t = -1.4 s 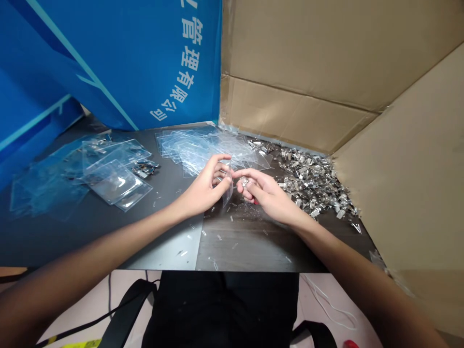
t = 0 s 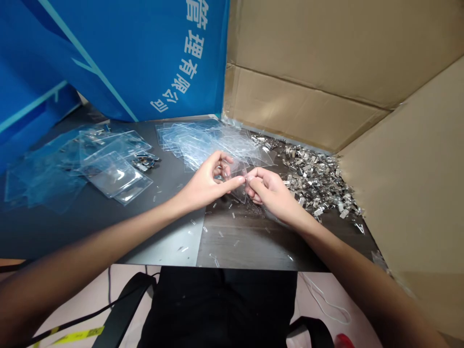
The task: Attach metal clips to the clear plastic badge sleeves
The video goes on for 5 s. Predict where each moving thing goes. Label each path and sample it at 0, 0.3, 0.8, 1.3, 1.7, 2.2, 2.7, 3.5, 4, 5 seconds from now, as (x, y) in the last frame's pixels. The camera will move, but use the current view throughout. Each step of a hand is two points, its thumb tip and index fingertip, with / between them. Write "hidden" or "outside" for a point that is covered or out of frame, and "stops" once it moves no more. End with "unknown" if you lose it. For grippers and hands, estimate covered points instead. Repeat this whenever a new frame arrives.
clear plastic badge sleeve: (236, 181) (234, 178) (230, 175) (228, 171) (230, 172) (239, 149) (112, 170) stops
metal badge clip: (247, 181) (246, 179) (246, 179) (247, 179) (247, 180) (235, 175) hidden hidden hidden (139, 194)
clear plastic badge sleeve: hidden hidden hidden hidden hidden hidden hidden hidden (202, 159) (237, 171)
metal badge clip: hidden hidden hidden hidden hidden hidden (282, 161) (279, 161) (278, 162) (258, 176)
left hand: (245, 180)/(232, 166) (244, 179)/(229, 164) (242, 176)/(224, 157) (237, 174)/(221, 153) (241, 179)/(226, 156) (235, 165)/(217, 140) (163, 131)/(132, 130) (191, 154)/(205, 149) (195, 160)/(204, 155) (236, 180)/(245, 170)
right hand: (240, 177)/(247, 186) (242, 181)/(244, 187) (242, 183)/(239, 174) (240, 184)/(240, 174) (245, 182)/(248, 179) (244, 179)/(242, 167) (283, 161)/(278, 161) (279, 161)/(274, 161) (277, 161)/(269, 160) (249, 166)/(244, 183)

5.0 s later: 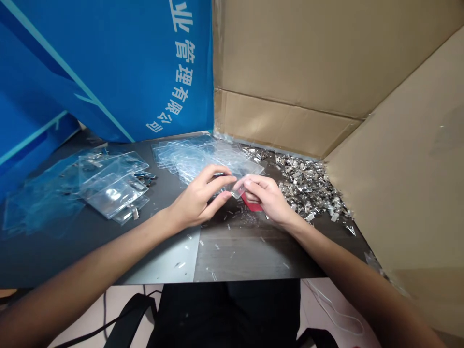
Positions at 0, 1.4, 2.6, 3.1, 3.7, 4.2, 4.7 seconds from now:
clear plastic badge sleeve: (228, 186) (236, 185) (228, 193) (221, 193) (225, 193) (224, 198) (223, 196)
metal badge clip: (248, 189) hidden hidden (245, 189) (237, 193) (233, 196) (230, 196)
left hand: (229, 193)/(236, 183) (237, 217)/(246, 179) (230, 201)/(231, 178) (226, 187)/(220, 168) (229, 188)/(223, 174) (235, 191)/(225, 172) (235, 198)/(230, 164)
right hand: (239, 181)/(236, 195) (242, 186)/(238, 196) (237, 201)/(253, 215) (241, 192)/(234, 187) (232, 194)/(235, 191) (229, 195)/(235, 190) (227, 197)/(235, 206)

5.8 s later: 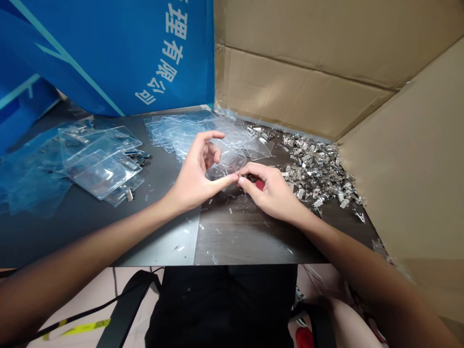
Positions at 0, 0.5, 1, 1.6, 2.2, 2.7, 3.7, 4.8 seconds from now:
clear plastic badge sleeve: (223, 166) (219, 153) (102, 129) (108, 176) stops
metal badge clip: (240, 176) (230, 172) (121, 121) hidden hidden hidden hidden hidden
clear plastic badge sleeve: hidden hidden hidden hidden (191, 138) (191, 130) (233, 171) (238, 169)
metal badge clip: hidden hidden hidden (285, 151) (281, 151) (270, 151) hidden hidden
left hand: (239, 178)/(225, 138) (233, 161)/(218, 137) (141, 126)/(108, 118) (126, 132)/(116, 121) (179, 143)/(191, 140) (177, 122)/(184, 126) (239, 180)/(236, 168) (229, 173)/(241, 157)
right hand: (238, 180)/(234, 185) (245, 175)/(236, 166) (282, 164)/(283, 165) (291, 155)/(287, 154) (284, 152)/(276, 149) (272, 148)/(269, 146) (238, 173)/(239, 188) (237, 181)/(242, 202)

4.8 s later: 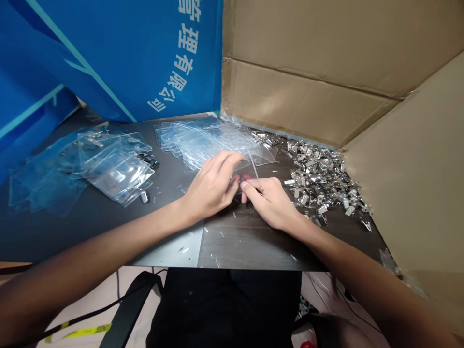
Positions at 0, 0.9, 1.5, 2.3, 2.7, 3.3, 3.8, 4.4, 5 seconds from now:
clear plastic badge sleeve: (243, 174) (225, 171) (229, 183) (231, 182) (232, 178) (229, 173) (231, 177) (228, 160) (120, 125)
metal badge clip: hidden (244, 187) (242, 182) (241, 183) (251, 185) (248, 181) (245, 179) (231, 175) (144, 128)
left hand: (233, 177)/(246, 162) (236, 166)/(230, 158) (239, 177)/(240, 166) (240, 177)/(231, 162) (242, 181)/(231, 160) (239, 176)/(229, 155) (238, 179)/(232, 160) (230, 170)/(225, 145) (164, 128)/(139, 122)
right hand: (241, 185)/(246, 206) (246, 183)/(233, 186) (237, 185)/(240, 189) (240, 187)/(242, 188) (237, 193)/(238, 174) (244, 185)/(236, 176) (245, 185)/(231, 174) (242, 181)/(233, 171) (299, 163)/(296, 160)

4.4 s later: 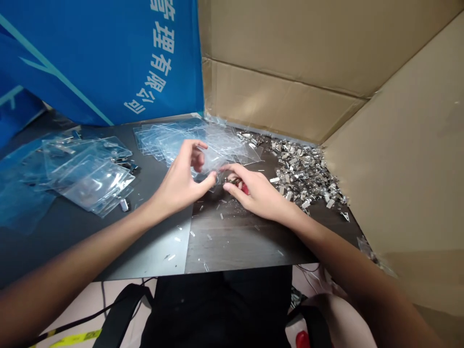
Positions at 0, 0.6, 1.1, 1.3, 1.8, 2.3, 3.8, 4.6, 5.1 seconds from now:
clear plastic badge sleeve: (207, 164) (100, 138) (96, 181) (95, 196) stops
metal badge clip: (216, 178) (120, 133) hidden hidden hidden hidden hidden hidden hidden
clear plastic badge sleeve: hidden hidden hidden hidden (177, 148) (183, 143) (211, 175) (223, 179) (223, 178)
left hand: (214, 173)/(208, 148) (143, 132)/(115, 126) unknown
right hand: (227, 183)/(218, 174) (283, 162)/(280, 159) (285, 159)/(281, 161) (281, 159)/(280, 158) (276, 160)/(274, 159) (276, 153)/(273, 153) (231, 173)/(228, 179) (231, 174)/(227, 181) (227, 182)/(229, 199)

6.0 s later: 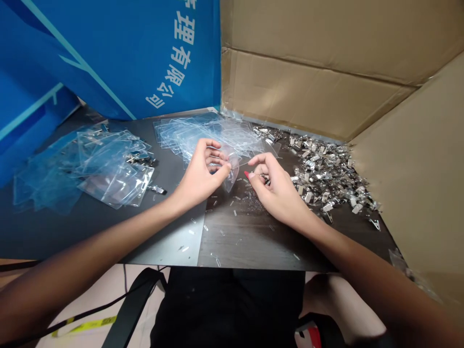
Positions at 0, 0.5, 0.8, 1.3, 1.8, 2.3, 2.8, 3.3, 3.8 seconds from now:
clear plastic badge sleeve: (229, 171) (233, 173) (235, 175) (237, 178) (234, 184) (227, 181) stops
metal badge clip: (255, 175) (245, 176) (245, 175) (243, 182) (245, 186) (246, 185) (246, 183) stops
left hand: (231, 168)/(220, 150) (235, 169)/(224, 151) (237, 172)/(227, 152) (248, 181)/(240, 158) (245, 192)/(245, 157) (247, 190)/(241, 167) (246, 187)/(241, 180) (243, 183)/(244, 181) (242, 183)/(243, 182)
right hand: (248, 177)/(248, 170) (244, 175)/(244, 193) (238, 180)/(249, 199) (238, 186)/(242, 202) (242, 186)/(248, 199) (242, 200)/(253, 202) (241, 189)/(255, 198) (243, 185)/(250, 198) (245, 184)/(246, 194)

